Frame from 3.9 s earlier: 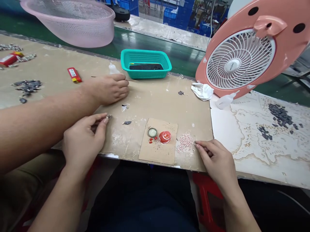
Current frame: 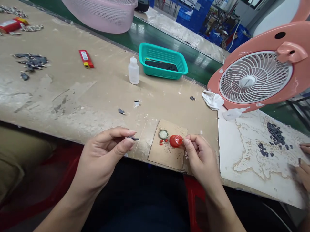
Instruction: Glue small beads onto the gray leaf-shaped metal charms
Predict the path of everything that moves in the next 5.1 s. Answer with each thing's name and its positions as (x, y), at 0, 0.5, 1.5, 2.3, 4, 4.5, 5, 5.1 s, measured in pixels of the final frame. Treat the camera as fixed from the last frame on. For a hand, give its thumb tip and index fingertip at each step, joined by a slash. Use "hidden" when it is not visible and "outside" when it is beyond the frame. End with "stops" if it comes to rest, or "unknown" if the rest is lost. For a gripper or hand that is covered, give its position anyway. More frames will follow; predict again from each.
gray leaf-shaped charm: (135, 139) (134, 143) (173, 173) (178, 182) (81, 94) stops
small pale bead: (183, 141) (181, 140) (188, 172) (180, 179) hidden hidden hidden hidden
left hand: (132, 141)/(129, 135) (131, 144)/(132, 137) (173, 177)/(174, 172) (180, 185)/(182, 181) (132, 128)/(135, 129) (248, 231)/outside (244, 200)/(260, 208) (235, 206)/(253, 224)
right hand: (186, 140)/(183, 144) (184, 141)/(182, 143) (192, 169)/(188, 172) (185, 179)/(183, 183) (181, 211)/(177, 215) (211, 184)/(211, 172) (273, 202)/(260, 185) (290, 197)/(288, 192)

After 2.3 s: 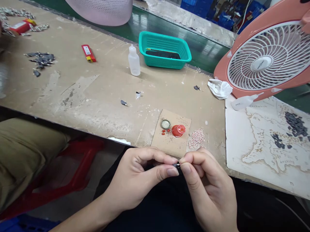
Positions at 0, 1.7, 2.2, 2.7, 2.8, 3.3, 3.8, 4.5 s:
gray leaf-shaped charm: (175, 166) (86, 87) stops
bunch of gray leaf-shaped charms: (278, 141) (278, 141) (278, 141) (278, 141) (278, 141) (278, 141) (268, 137) hidden
left hand: (178, 169)/(180, 165) (128, 114)/(132, 115) (246, 214)/outside (248, 188)/(266, 196) (238, 194)/(257, 212) (212, 184)/(217, 190) (223, 172)/(222, 176) (242, 169)/(246, 174)
right hand: (183, 164)/(180, 167) (179, 193)/(176, 198) (214, 172)/(214, 162) (282, 191)/(268, 174) (304, 187)/(302, 182) (306, 137)/(298, 137) (260, 132)/(260, 129) (234, 181)/(233, 177)

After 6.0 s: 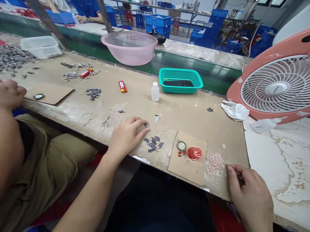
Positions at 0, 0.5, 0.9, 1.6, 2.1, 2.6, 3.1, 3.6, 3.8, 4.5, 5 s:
gray leaf-shaped charm: (146, 125) (144, 129) (135, 123) (123, 116) stops
gray leaf-shaped charm: hidden hidden hidden hidden hidden hidden (155, 149) (152, 151) (154, 155) (187, 175) (202, 189)
small pale bead: hidden hidden hidden (229, 186) (217, 192) (205, 191) (208, 156) (201, 151) (200, 150) (214, 175) (207, 192)
left hand: (149, 129)/(149, 125) (138, 126)/(144, 125) (140, 135)/(147, 133) (192, 168)/(192, 168) (218, 190)/(213, 199) (207, 191)/(202, 198) (153, 151)/(151, 150) (150, 152)/(151, 151) (152, 155)/(157, 150) (186, 176)/(187, 173) (202, 194)/(205, 187)
right hand: (229, 169)/(230, 170) (235, 172)/(237, 170) (237, 171)/(239, 168) (231, 192)/(242, 184) (218, 199)/(229, 187) (208, 196)/(207, 199) (212, 158)/(211, 160) (205, 151)/(204, 153) (204, 152)/(203, 153) (216, 172)/(213, 177) (211, 193)/(208, 193)

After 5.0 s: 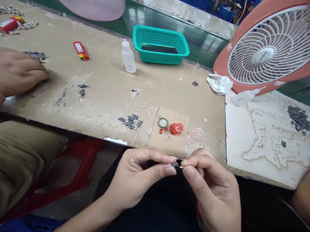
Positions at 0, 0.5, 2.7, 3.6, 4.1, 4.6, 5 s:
gray leaf-shaped charm: (175, 166) (176, 166) hidden (83, 96) stops
gray leaf-shaped charm: hidden hidden hidden hidden (121, 127) (129, 149) (163, 161)
small pale bead: hidden hidden (204, 144) (194, 133) (181, 128) (186, 130) (195, 147)
right hand: (184, 168)/(182, 168) (182, 167)/(180, 167) (210, 147)/(207, 146) (197, 135)/(195, 137) (184, 128)/(183, 130) (187, 129)/(187, 133) (197, 145)/(195, 149)

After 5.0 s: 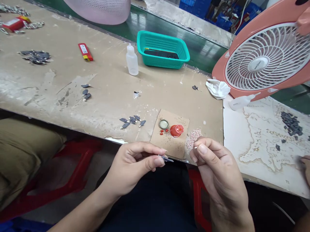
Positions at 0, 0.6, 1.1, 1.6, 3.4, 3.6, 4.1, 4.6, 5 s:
gray leaf-shaped charm: (166, 159) (177, 165) (177, 167) (178, 170) hidden (89, 101) stops
small pale bead: (196, 147) (181, 165) (180, 167) hidden hidden hidden hidden hidden hidden
small pale bead: hidden hidden hidden hidden (202, 145) (200, 156) (182, 167) (172, 164) (186, 134)
left hand: (166, 159)/(167, 154) (179, 168)/(183, 164) (179, 170)/(183, 168) (178, 173)/(184, 177) (108, 106)/(104, 92) (172, 157)/(175, 156) (185, 165)/(180, 174) (170, 161)/(169, 168) (126, 130)/(125, 126)
right hand: (198, 145)/(195, 149) (185, 165)/(183, 168) (185, 168)/(182, 170) (183, 169)/(179, 174) (204, 148)/(203, 150) (202, 156)/(199, 159) (184, 168)/(182, 166) (174, 162)/(174, 168) (190, 134)/(188, 137)

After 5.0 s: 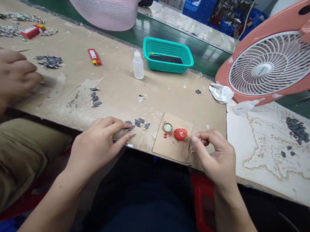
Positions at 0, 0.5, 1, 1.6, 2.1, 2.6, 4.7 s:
gray leaf-shaped charm: (131, 129) (129, 126) (136, 135) (181, 167) (185, 172) (183, 172) hidden
small pale bead: (190, 137) (185, 133) (184, 133) (193, 163) (186, 170) (184, 169) hidden
left hand: (132, 132)/(130, 128) (129, 130)/(130, 127) (134, 137)/(137, 135) (179, 170)/(180, 162) (184, 175)/(186, 168) (183, 174)/(185, 169) unknown
right hand: (195, 138)/(193, 141) (189, 133)/(189, 137) (187, 134)/(188, 138) (195, 162)/(194, 167) (188, 171)/(187, 174) (187, 169)/(187, 172) (205, 151)/(204, 150)

